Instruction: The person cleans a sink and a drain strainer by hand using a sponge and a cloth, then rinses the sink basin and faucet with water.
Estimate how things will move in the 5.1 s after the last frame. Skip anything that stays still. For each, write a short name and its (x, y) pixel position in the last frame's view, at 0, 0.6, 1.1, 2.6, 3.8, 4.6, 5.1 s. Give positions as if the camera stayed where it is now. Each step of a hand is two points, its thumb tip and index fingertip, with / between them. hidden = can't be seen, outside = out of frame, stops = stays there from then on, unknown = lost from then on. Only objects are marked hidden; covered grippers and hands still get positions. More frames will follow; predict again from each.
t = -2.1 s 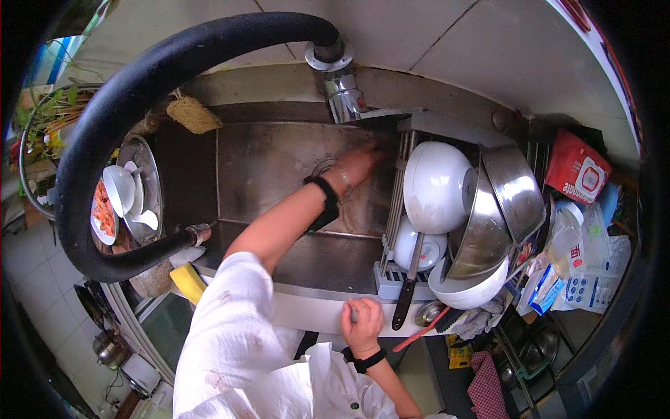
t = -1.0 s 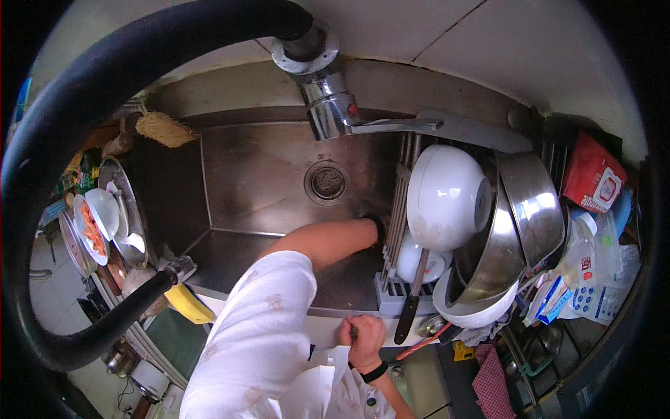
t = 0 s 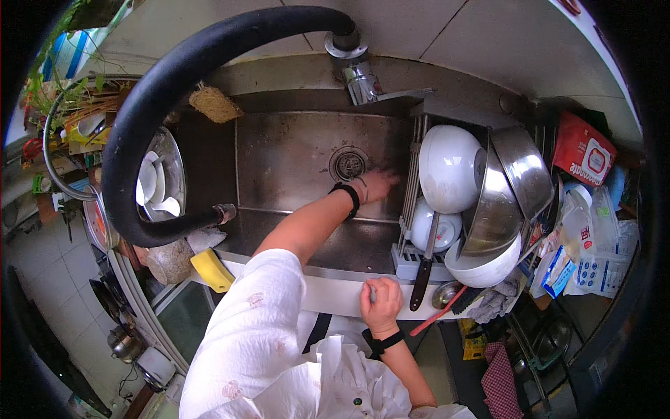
dark gray cloth: (360, 209) (329, 196) (295, 203) (279, 211) (271, 214) (265, 217) (271, 219)
black flexible faucet spout: (152, 89) (152, 89) (267, 120) (285, 124) stops
left hand: (387, 194)/(395, 187) (317, 199)/(325, 198) (280, 200)/(278, 184) (275, 212)/(276, 197) (269, 198)/(273, 188) (255, 195)/(274, 192) (263, 196)/(274, 190)
right hand: (367, 287)/(370, 283) (374, 264)/(382, 252) (404, 127)/(406, 80) (281, 213)/(288, 193) (273, 223)/(277, 198) (275, 215)/(274, 210) (278, 212)/(279, 205)

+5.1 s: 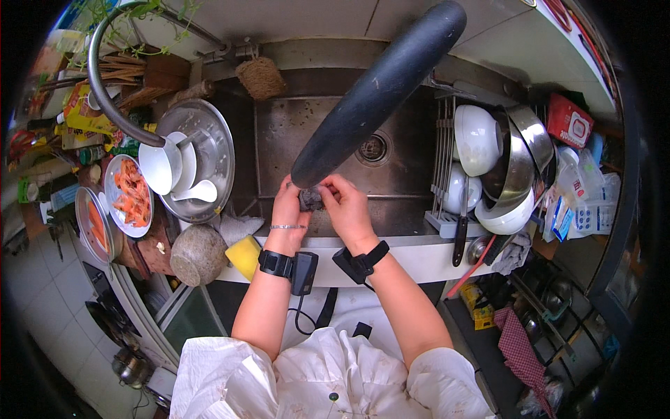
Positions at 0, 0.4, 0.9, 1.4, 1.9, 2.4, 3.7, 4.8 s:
dark gray cloth: (311, 198) (318, 195) (310, 195) (303, 196) (307, 193) (297, 190) (296, 184) (306, 195)
black flexible faucet spout: (382, 89) (382, 89) (382, 89) (382, 89) (382, 89) (382, 89) (382, 89) (344, 87)
chrome faucet lever: (444, 86) hidden hidden hidden hidden hidden (446, 89) (452, 75)
left hand: (298, 176)/(308, 170) (304, 174)/(307, 169) (279, 164)/(292, 165) (304, 176)/(300, 171) (293, 168)/(295, 171) (278, 166)/(294, 172) (295, 179)/(294, 172) (296, 178)/(301, 183)
right hand: (323, 189)/(323, 182) (335, 181)/(335, 184) (312, 199)/(316, 190) (317, 197)/(311, 190) (310, 206)/(313, 186) (315, 197)/(315, 178) (456, 110)/(462, 93) (390, 239)/(398, 219)

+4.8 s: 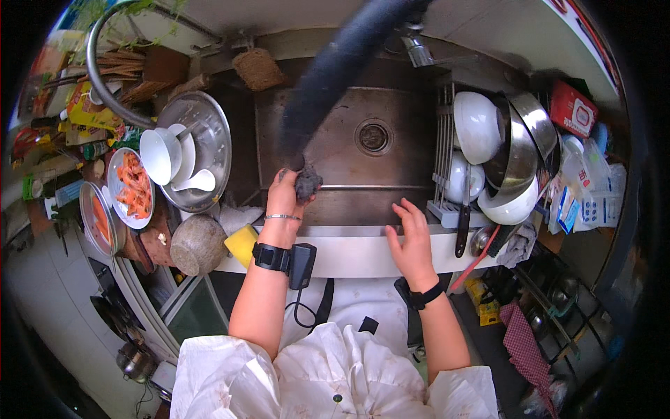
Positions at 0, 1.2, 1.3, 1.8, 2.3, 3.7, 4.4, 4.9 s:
dark gray cloth: (307, 183) hidden hidden (394, 142) hidden hidden (334, 120) (275, 125)
black flexible faucet spout: (335, 68) outside stops
left hand: (296, 166)/(302, 171) (410, 189)/(411, 187) (412, 192)/(413, 193) (390, 162)/(393, 156) (429, 192)/(435, 189) (258, 132)/(253, 118) (355, 123)/(362, 108) (274, 131)/(273, 118)
right hand: (392, 229)/(399, 208) (388, 233)/(392, 220) stops

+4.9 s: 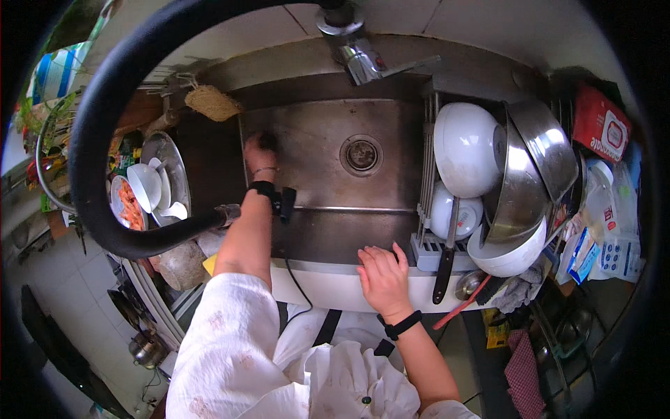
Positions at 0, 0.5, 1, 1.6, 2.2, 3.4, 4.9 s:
dark gray cloth: (266, 141) (347, 155) (303, 184) (366, 180) (379, 194) (320, 117) (391, 175)
left hand: (265, 148)/(264, 134) (344, 157)/(344, 146) (305, 197)/(304, 187) (366, 171)/(364, 178) (375, 201)/(380, 197) (328, 118)/(315, 115) (384, 183)/(387, 170)

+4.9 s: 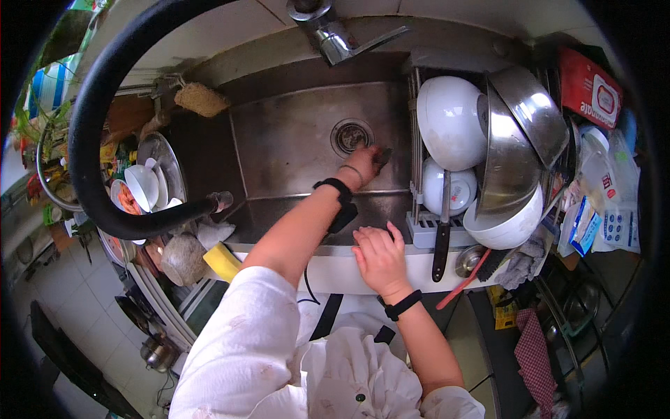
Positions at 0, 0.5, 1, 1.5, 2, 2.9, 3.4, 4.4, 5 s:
dark gray cloth: (381, 157) (348, 159) (375, 148) (373, 163) (370, 177) (345, 144) (317, 212) hidden hidden
left hand: (374, 165)/(377, 152) (344, 166)/(350, 158) (365, 154)/(368, 150) (387, 150)/(390, 144) (362, 188)/(364, 184) (335, 143)/(336, 134) (317, 224)/(318, 182) (332, 178)/(362, 168) (347, 150)/(378, 145)
right hand: (356, 250)/(359, 236) (355, 249)/(359, 235) (355, 249)/(356, 235) (356, 249)/(358, 236) (354, 249)/(358, 236) (355, 244)/(359, 235) (318, 218)/(326, 186) (333, 198)/(333, 160) (361, 149)/(370, 127)

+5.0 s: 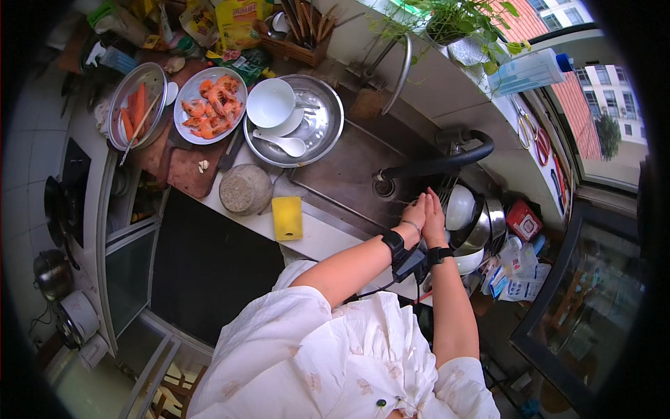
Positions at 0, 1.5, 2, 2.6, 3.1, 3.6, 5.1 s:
dark gray cloth: hidden hidden (407, 214) (401, 208) (398, 215) (419, 217) outside
left hand: (422, 194)/(430, 199) (434, 189)/(435, 202) (400, 183)/(414, 191) (393, 205)/(397, 202) (397, 200)/(412, 204) (423, 214)/(438, 203) outside
right hand: (428, 197)/(429, 189) (438, 194)/(423, 192) (419, 210)/(418, 207) (421, 213)/(420, 217) (405, 219)/(410, 215) (464, 245)/(467, 233) unknown

